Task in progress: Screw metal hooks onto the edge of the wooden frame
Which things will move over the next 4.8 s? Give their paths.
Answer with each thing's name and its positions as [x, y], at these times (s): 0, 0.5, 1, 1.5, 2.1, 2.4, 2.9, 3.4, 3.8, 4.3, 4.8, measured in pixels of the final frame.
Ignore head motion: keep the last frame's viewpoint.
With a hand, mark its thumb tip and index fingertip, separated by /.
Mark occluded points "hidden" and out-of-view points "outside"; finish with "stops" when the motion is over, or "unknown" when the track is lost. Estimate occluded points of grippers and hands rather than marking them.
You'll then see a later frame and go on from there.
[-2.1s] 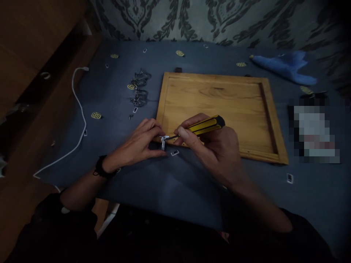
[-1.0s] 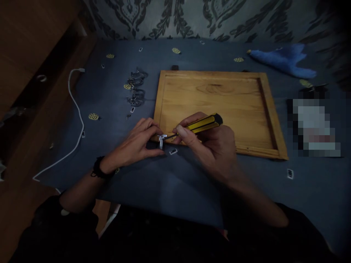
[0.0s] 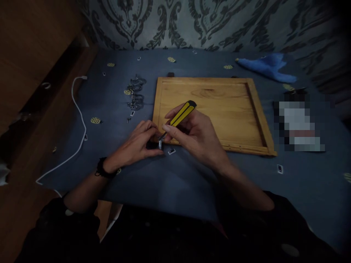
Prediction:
yellow and black screwdriver: [178, 119] [180, 120] [178, 123] [171, 123] [166, 122] [164, 123] [165, 124] [161, 124] [157, 123] [164, 125] [158, 123]
left hand: [166, 152]/[160, 140] [167, 152]/[161, 138] [166, 152]/[162, 138] [166, 152]/[162, 137] [164, 151]/[159, 136] [165, 151]/[159, 137] [161, 145]/[159, 125] [177, 129]/[166, 119] [169, 122]/[159, 115] [168, 133]/[167, 120] [174, 132]/[159, 122]
right hand: [158, 127]/[165, 120] [163, 129]/[168, 127] [162, 128]/[169, 128] [159, 128]/[165, 129] [155, 130]/[168, 128] [159, 132]/[160, 133] [157, 134]/[165, 132] [167, 139]/[164, 131] [166, 153]/[156, 143] stops

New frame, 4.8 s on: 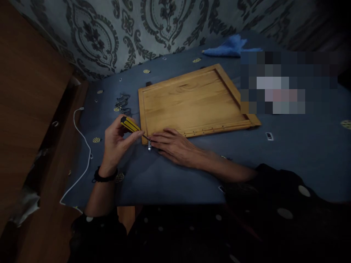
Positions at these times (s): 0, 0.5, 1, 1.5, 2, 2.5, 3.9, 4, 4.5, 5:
left hand: [147, 131]/[137, 127] [141, 132]/[142, 123] [147, 130]/[137, 127] [143, 130]/[138, 124] [154, 132]/[139, 124] [147, 128]/[141, 117] [148, 131]/[141, 122] [148, 131]/[140, 125] [145, 129]/[139, 124] [146, 129]/[139, 121]

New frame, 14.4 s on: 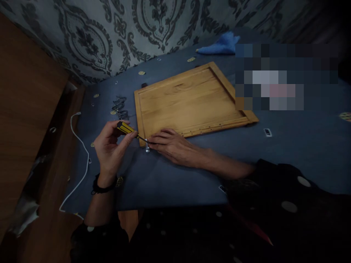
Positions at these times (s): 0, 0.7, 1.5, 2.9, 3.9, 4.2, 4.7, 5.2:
left hand: [137, 132]/[129, 123] [137, 132]/[130, 123] [139, 132]/[132, 122] [136, 135]/[132, 128] [144, 128]/[138, 130] [139, 132]/[135, 123] [143, 131]/[135, 124] [137, 129]/[128, 119]

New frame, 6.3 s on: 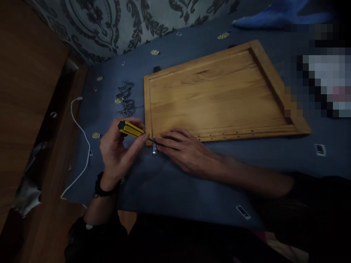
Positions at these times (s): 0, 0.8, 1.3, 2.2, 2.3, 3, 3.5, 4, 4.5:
left hand: [149, 134]/[143, 121] [149, 134]/[142, 123] [147, 135]/[139, 120] [146, 136]/[144, 121] [147, 135]/[145, 124] [148, 136]/[145, 130] [147, 136]/[146, 130] [146, 137]/[143, 124] [147, 134]/[143, 123]

